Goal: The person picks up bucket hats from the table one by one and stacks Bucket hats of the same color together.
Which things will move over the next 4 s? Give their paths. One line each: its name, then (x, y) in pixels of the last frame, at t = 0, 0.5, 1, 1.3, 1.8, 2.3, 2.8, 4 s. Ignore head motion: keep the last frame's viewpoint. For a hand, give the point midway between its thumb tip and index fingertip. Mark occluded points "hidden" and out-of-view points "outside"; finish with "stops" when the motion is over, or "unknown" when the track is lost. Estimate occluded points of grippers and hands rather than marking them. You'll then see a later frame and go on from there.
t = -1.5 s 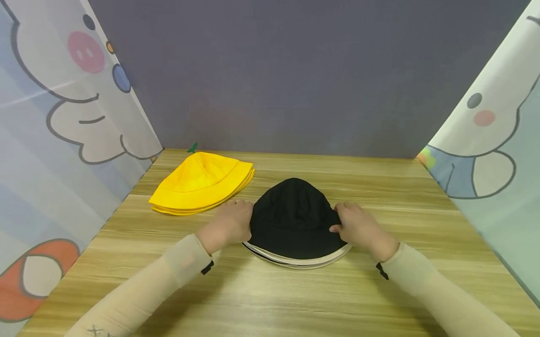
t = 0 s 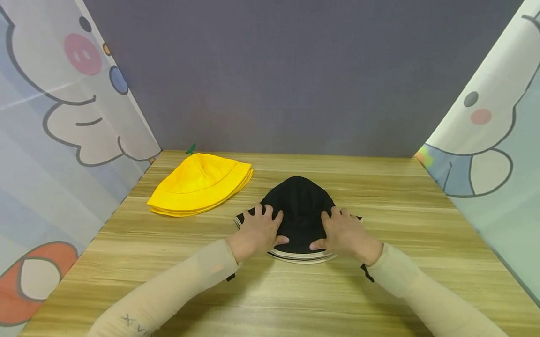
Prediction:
stack of black bucket hats: (299, 219) (305, 215) (319, 208) (325, 204) (333, 199) (341, 194) (345, 191) hidden
left hand: (285, 229) (293, 225) (307, 216) (314, 211) (323, 205) (332, 201) (333, 200) unknown
right hand: (318, 233) (323, 231) (336, 225) (343, 220) (352, 214) (359, 208) (363, 204) unknown

